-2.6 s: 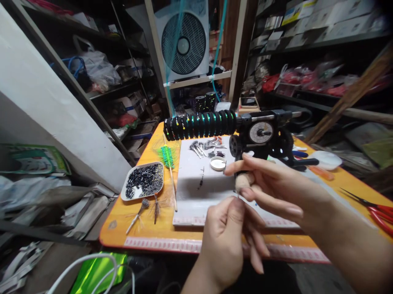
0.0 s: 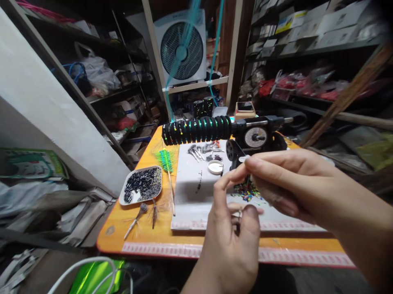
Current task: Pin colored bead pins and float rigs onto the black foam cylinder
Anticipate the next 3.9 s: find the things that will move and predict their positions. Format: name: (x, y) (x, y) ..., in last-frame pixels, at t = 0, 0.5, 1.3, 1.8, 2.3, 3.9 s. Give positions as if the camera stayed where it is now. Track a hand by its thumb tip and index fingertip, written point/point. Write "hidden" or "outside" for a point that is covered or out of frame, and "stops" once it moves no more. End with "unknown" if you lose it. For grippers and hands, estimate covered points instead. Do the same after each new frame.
float rig on thin line: (236, 242) (243, 242) (229, 249) (224, 251) (223, 230) (223, 230)
left hand: (252, 201)/(239, 174) (248, 204)/(256, 223) (235, 242)/(255, 261) (233, 241)/(214, 209) (231, 234)/(224, 208) (254, 252)/(292, 271)
right hand: (245, 161)/(227, 181) (240, 163)/(251, 189) (236, 170)/(233, 189) (225, 156)/(222, 144) (232, 154)/(234, 170) (249, 180)/(245, 201)

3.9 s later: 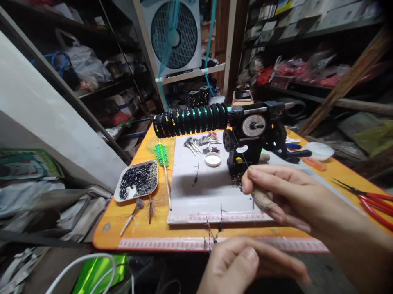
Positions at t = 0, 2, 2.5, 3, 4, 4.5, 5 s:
float rig on thin line: (253, 202) (241, 235) (244, 240) (249, 225) hidden hidden (240, 241)
right hand: (246, 171)/(242, 193) (237, 160)/(253, 185) (238, 162)/(255, 185) (246, 167)/(233, 180) (233, 162)/(239, 180) (235, 161)/(237, 179) (235, 222)/(238, 232)

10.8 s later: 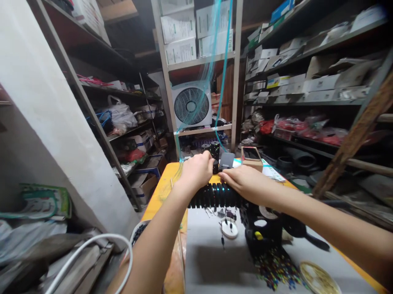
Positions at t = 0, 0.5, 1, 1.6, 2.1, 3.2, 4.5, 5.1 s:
black foam cylinder: (208, 195) (209, 195) (210, 197) (210, 196) (217, 196) (213, 195) (208, 196) (207, 195)
left hand: (214, 162)/(211, 163) (201, 176)/(209, 174) (200, 180)/(207, 175) (213, 167)/(212, 181) (215, 208)/(215, 186) (219, 209)/(215, 187) (220, 209)/(213, 191) (218, 207)/(209, 194)
right hand: (217, 182)/(225, 184) (216, 176)/(216, 180) (212, 184)/(211, 190) (226, 180)/(231, 193) (224, 178)/(235, 194) unknown

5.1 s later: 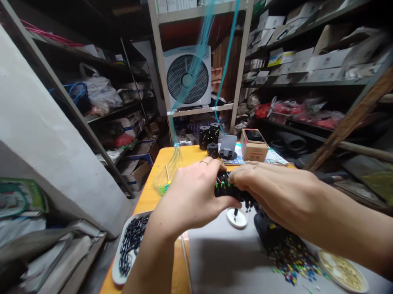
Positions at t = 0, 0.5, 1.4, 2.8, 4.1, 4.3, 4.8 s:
black foam cylinder: (220, 185) (222, 185) (227, 184) (247, 181) stops
left hand: (237, 200)/(223, 183) (233, 193)/(226, 176) (237, 197)/(225, 175) (272, 199)/(264, 167) (256, 203)/(262, 174) stops
right hand: (247, 186)/(238, 195) (253, 218)/(228, 201) (275, 267)/(274, 268) (287, 176)/(290, 174) unknown

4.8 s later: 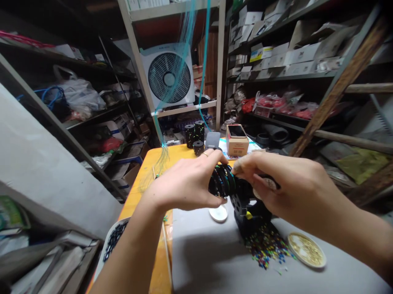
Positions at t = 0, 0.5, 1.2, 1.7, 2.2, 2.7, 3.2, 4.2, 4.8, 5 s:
black foam cylinder: (215, 180) (215, 179) (217, 184) (219, 184) (213, 181) (212, 181) (212, 182) (210, 184) (203, 182) (201, 182)
small colored bead pin: hidden hidden hidden (279, 260) (229, 161) (225, 166) (226, 170) hidden hidden hidden
small colored bead pin: hidden hidden hidden hidden hidden hidden hidden hidden (262, 211) (225, 171)
left hand: (222, 199)/(228, 169) (227, 200)/(227, 163) (219, 197)/(221, 171) (219, 194)/(223, 168) (221, 196)/(219, 167) (221, 196)/(218, 169) (220, 195)/(219, 168) (213, 214)/(214, 174) (213, 200)/(211, 171) (214, 199)/(210, 169)
right hand: (247, 172)/(241, 178) (263, 206)/(238, 192) (301, 272)/(291, 268) (293, 266)/(283, 267) (239, 161)/(240, 161) (236, 166)/(234, 169) (238, 172)/(236, 174) (290, 268)/(292, 270) (276, 218)/(271, 213) (236, 173)/(235, 173)

